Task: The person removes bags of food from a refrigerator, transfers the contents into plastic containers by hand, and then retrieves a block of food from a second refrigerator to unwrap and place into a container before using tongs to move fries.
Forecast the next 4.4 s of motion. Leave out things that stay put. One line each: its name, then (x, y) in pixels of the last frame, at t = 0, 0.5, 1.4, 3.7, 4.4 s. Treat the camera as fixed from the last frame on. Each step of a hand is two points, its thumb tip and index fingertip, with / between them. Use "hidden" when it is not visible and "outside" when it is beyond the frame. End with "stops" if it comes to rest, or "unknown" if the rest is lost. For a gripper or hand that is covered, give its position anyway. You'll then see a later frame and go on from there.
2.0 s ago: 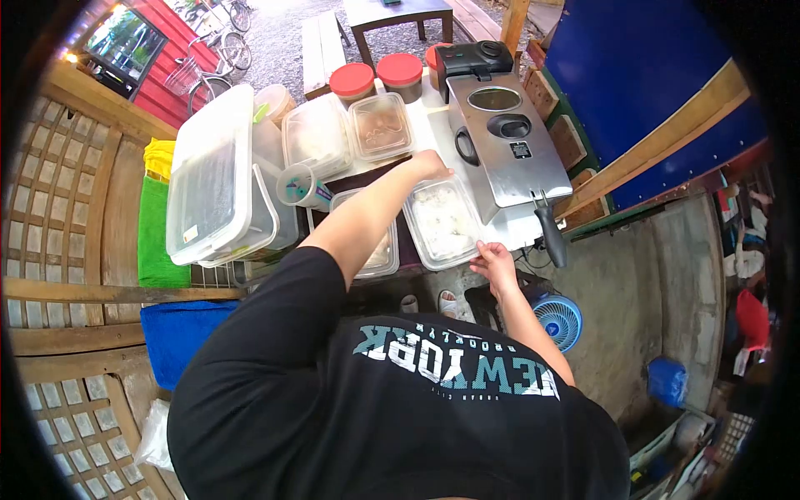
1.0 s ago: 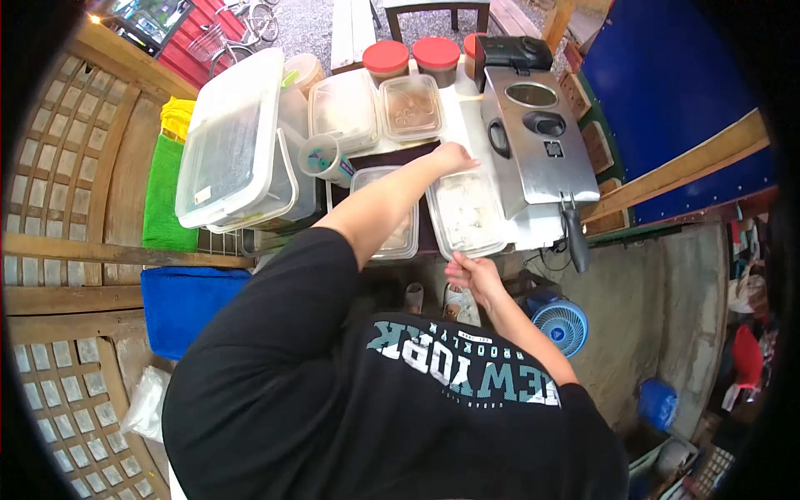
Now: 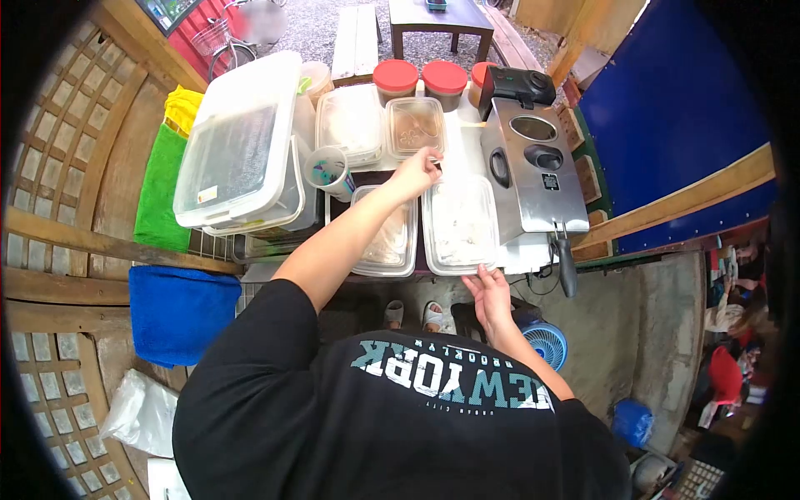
clear lidded container of white food: (460, 224) (427, 144) (413, 115) stops
left hand: (438, 176)/(439, 161) (364, 269)/(368, 263) (461, 360)/(457, 359) (647, 408)/(645, 407) (672, 458)/(666, 460)
right hand: (483, 264)/(480, 264) (453, 174)/(453, 178) (509, 389)/(512, 379) unknown

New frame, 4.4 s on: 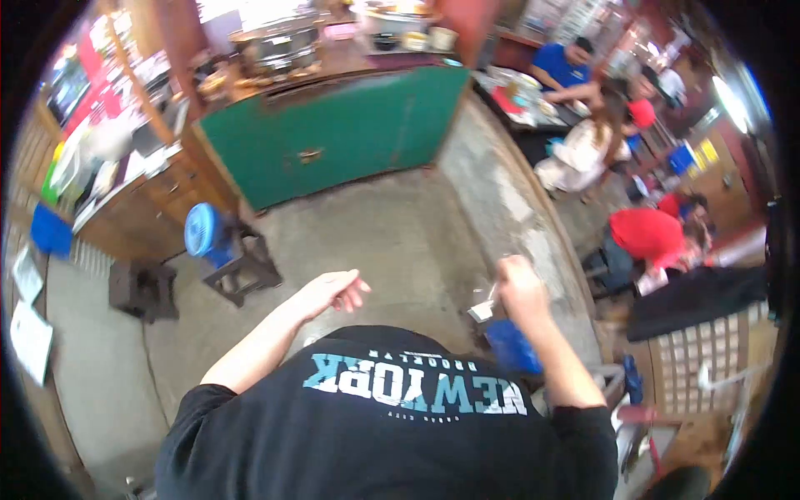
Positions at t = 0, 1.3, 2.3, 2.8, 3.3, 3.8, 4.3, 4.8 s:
clear plastic container of fries: (108, 176) (108, 176) (104, 171) (102, 162) (108, 169) (106, 165) (106, 158) (106, 158)
metal slotted tongs: (485, 304) (89, 213) (119, 163) (115, 161) (121, 163) (119, 156) (124, 150) (120, 149)
left hand: (353, 271)/(365, 292) (82, 257)/(87, 257) (104, 179)/(103, 165) (105, 167)/(105, 165) (113, 182)/(114, 168) (95, 166)/(95, 157) (82, 180)/(85, 186) (96, 187)/(97, 194)
right hand: (504, 284)/(503, 269) (88, 235)/(87, 233) (112, 179)/(117, 176) (108, 167)/(111, 167) (113, 177)/(118, 170) (109, 175)/(117, 169) (118, 166)/(123, 160) (115, 161)/(126, 149)

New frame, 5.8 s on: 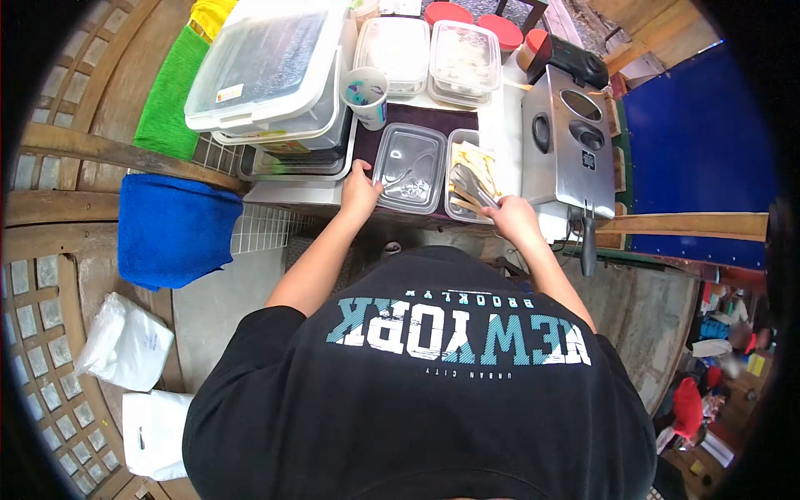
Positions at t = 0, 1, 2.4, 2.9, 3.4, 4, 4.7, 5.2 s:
metal slotted tongs: (478, 189) (475, 194) (413, 142) (479, 130) (485, 185) (471, 156) hidden hidden
left hand: (379, 185)/(366, 169) (372, 189)/(360, 172) (357, 206)/(352, 199) (362, 200)/(359, 196) (373, 195)/(372, 190) (344, 235)/(344, 232) outside outside
right hand: (485, 211)/(500, 213) (491, 214)/(505, 216) (452, 136)/(457, 136) (507, 158)/(523, 152) (505, 210)/(518, 210) (472, 172)/(500, 169) (425, 197)/(427, 160) (324, 378)/(304, 376)

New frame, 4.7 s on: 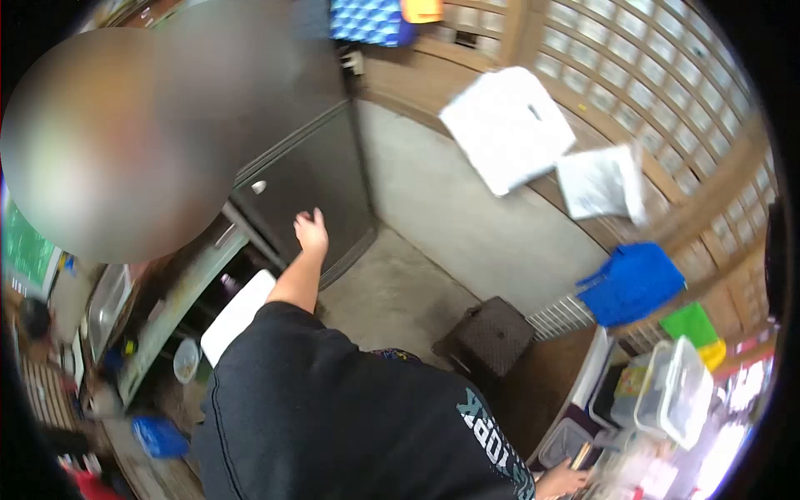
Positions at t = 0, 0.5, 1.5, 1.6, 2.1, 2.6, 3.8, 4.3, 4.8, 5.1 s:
grey upper refrigerator door: (269, 69) (269, 69) (359, 57) (359, 66) (346, 69) (328, 66) (269, 75) (269, 75) (269, 75) hidden
plastic-wrapped pale block of food: hidden hidden (281, 93) (281, 93) (302, 95) (299, 95) (216, 202) (452, 291) (542, 439) (571, 449)
left hand: (318, 210)/(307, 214) (212, 137)/(195, 147) (268, 125)/(265, 120) (279, 101)/(279, 98) (302, 102)/(301, 103) (309, 97)/(308, 94) (203, 179)/(205, 187) (454, 255)/(477, 220) (549, 424)/(559, 419) (571, 436)/(585, 433)
right hand: (572, 463)/(593, 470) (524, 355)/(540, 344) (303, 168)/(337, 143) (307, 169)/(342, 146) (316, 176)/(341, 156) (314, 173)/(336, 155) (279, 241)/(286, 217) (434, 322)/(463, 308) (537, 441)/(549, 442) (568, 445)/(573, 454)

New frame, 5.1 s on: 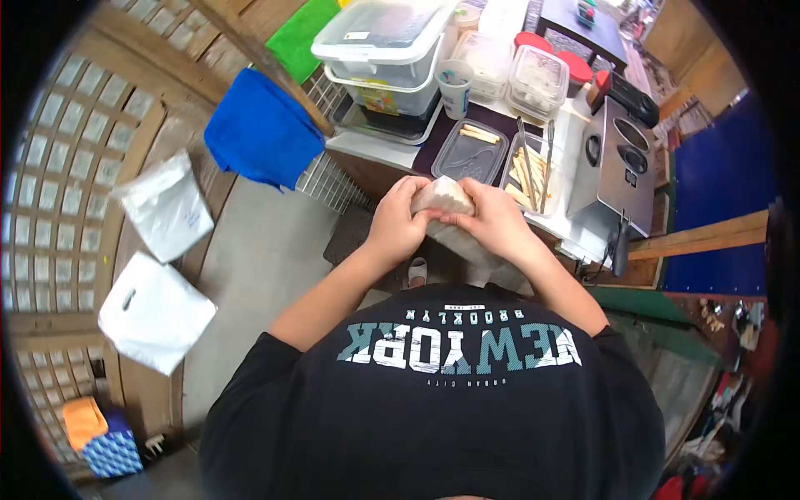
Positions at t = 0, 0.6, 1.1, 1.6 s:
plastic-wrapped pale block of food: (450, 212) (420, 143) (463, 124) (481, 128)
left hand: (434, 211)/(429, 189) (421, 142)/(420, 129) (459, 122)/(461, 107) (473, 128)/(475, 107)
right hand: (445, 218)/(461, 198) (416, 156)/(435, 140) (465, 134)/(481, 115) (483, 140)/(498, 125)

